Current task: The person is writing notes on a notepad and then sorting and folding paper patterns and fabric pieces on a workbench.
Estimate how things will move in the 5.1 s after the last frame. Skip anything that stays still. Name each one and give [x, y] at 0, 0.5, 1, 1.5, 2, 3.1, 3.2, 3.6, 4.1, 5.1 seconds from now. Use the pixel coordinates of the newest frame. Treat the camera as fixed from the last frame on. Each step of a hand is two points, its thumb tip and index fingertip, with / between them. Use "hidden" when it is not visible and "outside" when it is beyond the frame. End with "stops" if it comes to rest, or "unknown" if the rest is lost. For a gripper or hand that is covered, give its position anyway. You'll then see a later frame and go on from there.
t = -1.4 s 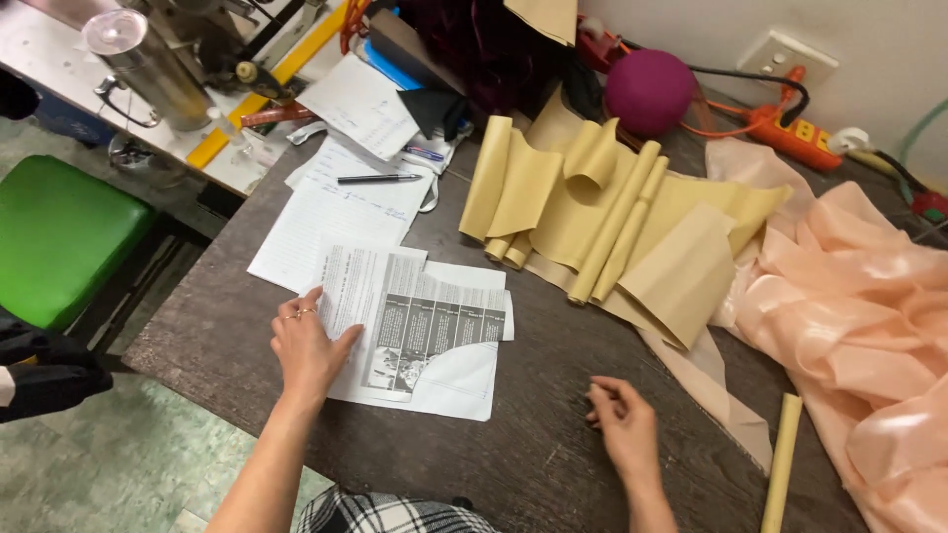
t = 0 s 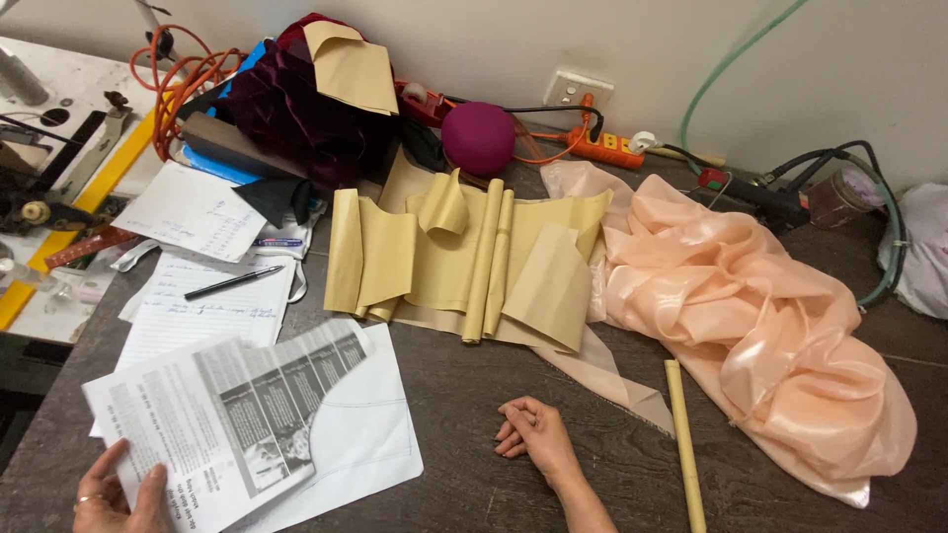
printed paper pattern piece: [215, 422] [225, 425] [216, 432] [247, 429] [237, 430] [408, 227] [413, 233] stops
left hand: [162, 467]/[124, 446] [183, 457]/[138, 433] [302, 412]/[284, 376] [232, 402]/[187, 355] [219, 394]/[194, 359] [353, 241]/[344, 229] [363, 235]/[339, 219] [308, 325]/[330, 310] [276, 457]/[263, 455] outside

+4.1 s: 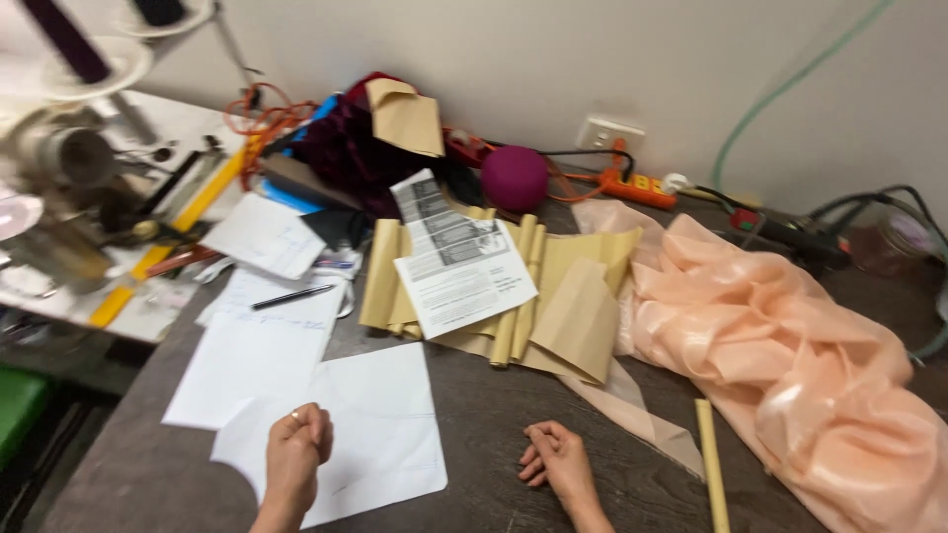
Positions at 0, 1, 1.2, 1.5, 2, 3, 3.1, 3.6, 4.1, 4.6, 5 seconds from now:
left hand: [318, 447]/[308, 443] outside outside outside outside [66, 513]/[76, 499] [120, 494]/[138, 476] [144, 418]/[90, 471] [136, 408]/[107, 457] [173, 408]/[183, 426] [221, 410]/[222, 398]
right hand: [529, 428]/[522, 437] [529, 439]/[524, 446] [530, 439]/[523, 445] [529, 439]/[523, 445] [503, 474]/[499, 473] [450, 523]/[446, 517] [451, 507]/[448, 502] [456, 476]/[449, 480] [448, 449]/[440, 455] [448, 446]/[439, 452] [462, 405]/[456, 406]

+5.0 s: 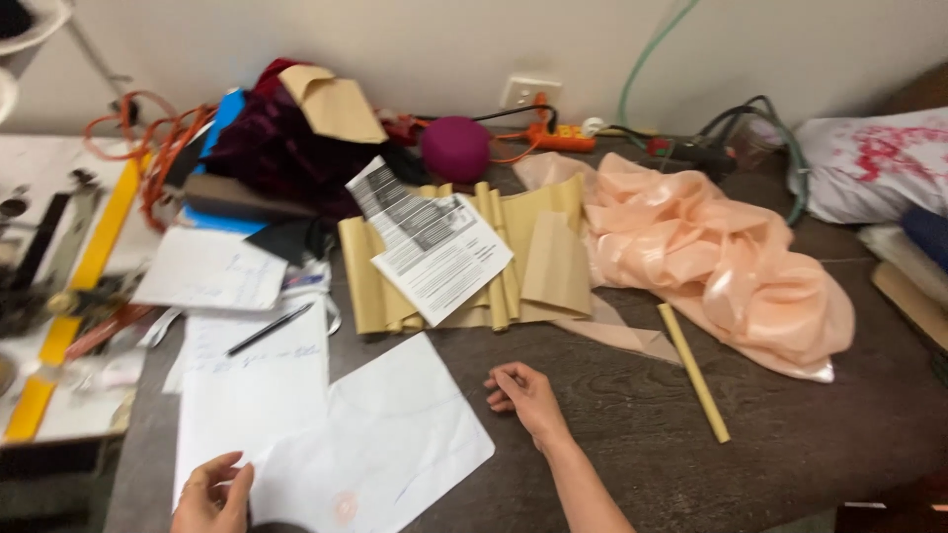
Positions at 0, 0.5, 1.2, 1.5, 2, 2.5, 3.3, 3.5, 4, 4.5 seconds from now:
bundle of tan paper patterns: [474, 255] [474, 255] [457, 252] [457, 262] [459, 264] [441, 265] [444, 272] [455, 283] [478, 290] [462, 290]
printed paper pattern piece: [432, 249] [432, 249] [432, 249] [432, 249] [432, 249] [397, 253] [426, 212] [437, 196] [458, 209] [461, 203]
left hand: [246, 470]/[239, 458] [287, 410]/[278, 398] [365, 264]/[351, 272] [371, 260]/[354, 274] [374, 263]/[358, 274] [372, 263]/[354, 276] [437, 276]/[404, 256] [478, 322]/[431, 264] [419, 294]/[393, 277] [393, 272]/[419, 283]
right hand: [497, 373]/[488, 377] [582, 270]/[595, 264] [515, 240]/[499, 230] [550, 238]/[554, 237] [525, 213]/[545, 221] [500, 233]/[508, 232] [454, 276]/[468, 256] [453, 276]/[463, 254] [470, 306]/[476, 284] [486, 311]/[485, 284]

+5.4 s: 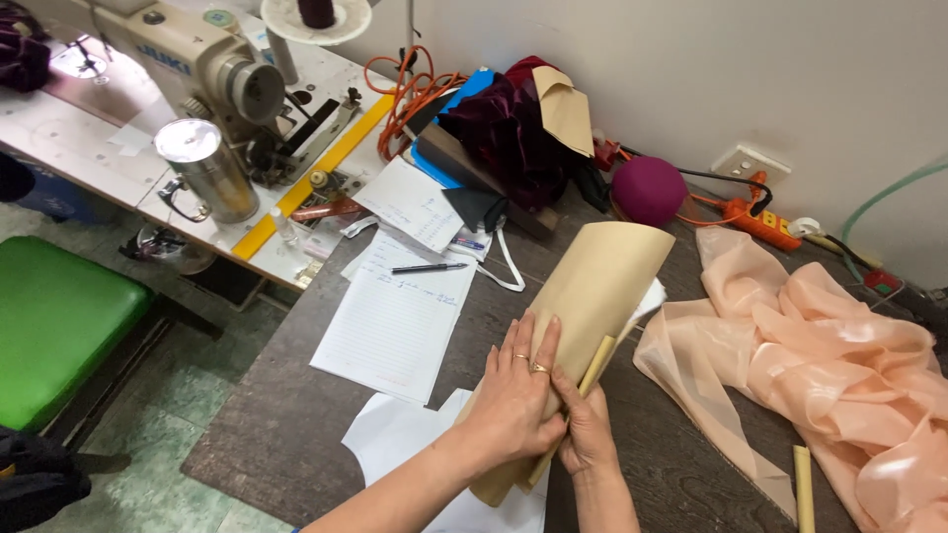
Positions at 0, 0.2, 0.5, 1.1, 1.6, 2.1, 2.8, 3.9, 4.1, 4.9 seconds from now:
bundle of tan paper patterns: [575, 341] [566, 380] [533, 385] [246, 270] [219, 250] [220, 248] [245, 249] [288, 271] [282, 262] [119, 161]
printed paper pattern piece: [649, 301] [656, 312] [666, 319] [517, 257] [474, 256] [453, 260] [450, 263] [461, 295] [456, 288] [371, 225]
left hand: [561, 420]/[554, 322] [548, 417]/[545, 333] [440, 349]/[451, 325] [251, 269]/[192, 307] [167, 246]/[163, 293] [139, 267]/[149, 296] [222, 306]/[212, 326] [263, 278]/[236, 271] [267, 277]/[235, 271] [291, 330]/[322, 306]
right hand: [555, 367]/[556, 344] [563, 375]/[559, 353] [573, 378]/[569, 359] [451, 325]/[458, 310] [423, 321]/[439, 303] [414, 322]/[430, 303] [416, 325]/[434, 309] [424, 351]/[440, 339] [418, 347]/[434, 335] [324, 301]/[348, 298]

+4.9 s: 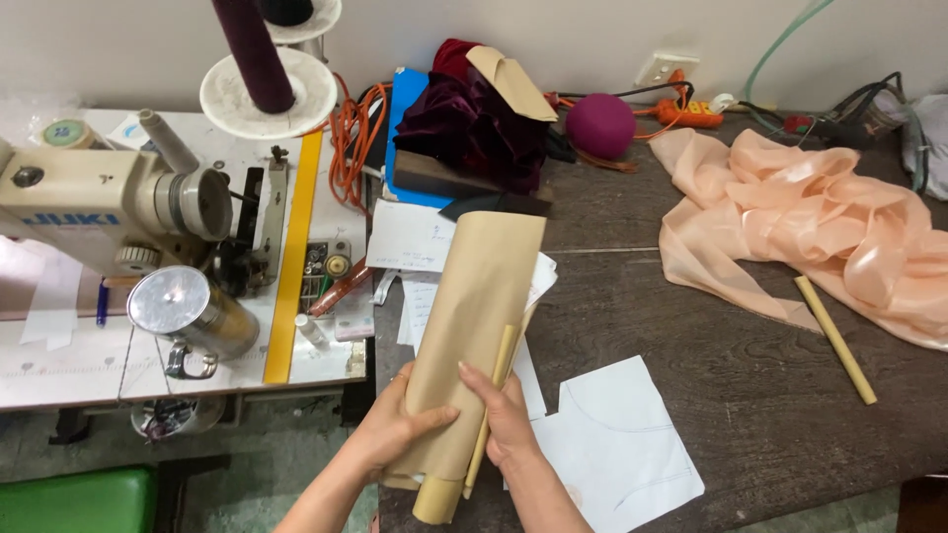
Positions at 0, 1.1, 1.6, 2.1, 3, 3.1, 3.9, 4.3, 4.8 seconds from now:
bundle of tan paper patterns: [471, 355] [427, 304] [435, 193] [447, 196] [570, 248] [570, 248] [570, 248] [519, 225] [489, 214]
printed paper pattern piece: [542, 277] [448, 239] [393, 135] [356, 171] [382, 182] stops
white paper pattern piece: [615, 449] [615, 449] [615, 449] [615, 449] [615, 449] [641, 448] [599, 447] [596, 393] [596, 393]
left hand: [455, 408]/[441, 369] [409, 383]/[403, 358] [446, 262]/[416, 254] [489, 226]/[478, 236] [491, 352]/[491, 353] [492, 380]/[484, 379] [480, 312]/[461, 318] [496, 250]/[465, 231] [450, 259]/[470, 208]
right hand: [463, 364]/[462, 348] [440, 383]/[439, 352] [548, 364]/[541, 345] [624, 450]/[607, 442] [672, 467]/[658, 459] [681, 465]/[670, 456] [683, 443]/[684, 438] unknown

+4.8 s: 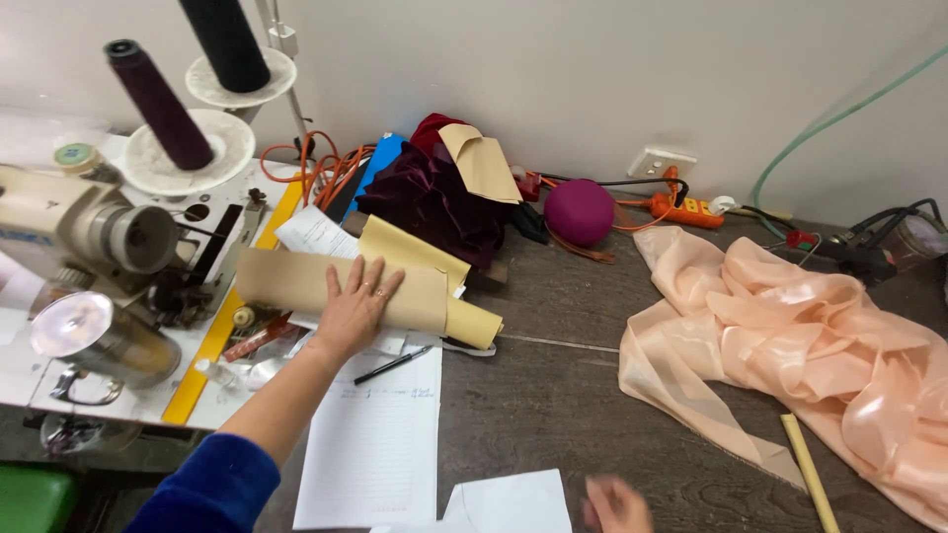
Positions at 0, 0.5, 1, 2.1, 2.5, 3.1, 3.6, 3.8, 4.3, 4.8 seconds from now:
white paper pattern piece: [504, 506] [504, 506] [504, 506] [504, 506] [504, 506] [504, 506] outside outside outside [448, 468]
long dark brown block: [481, 269] [468, 268] [495, 283] [444, 267] [436, 259] [446, 262] stops
left hand: [370, 322]/[401, 274] [377, 330]/[406, 277] [374, 328]/[403, 276] [383, 325]/[383, 271] [389, 323]/[387, 265] [351, 451]/[340, 417] outside outside [381, 523]/[369, 497] [332, 430]/[329, 430]
right hand: [590, 487]/[584, 492] [493, 287]/[498, 260] [540, 317]/[538, 278] [492, 303]/[500, 272] [480, 291]/[493, 264] [616, 423]/[614, 419] [595, 521]/[593, 512] outside/[589, 524] outside/[547, 531] [522, 452]/[517, 458]

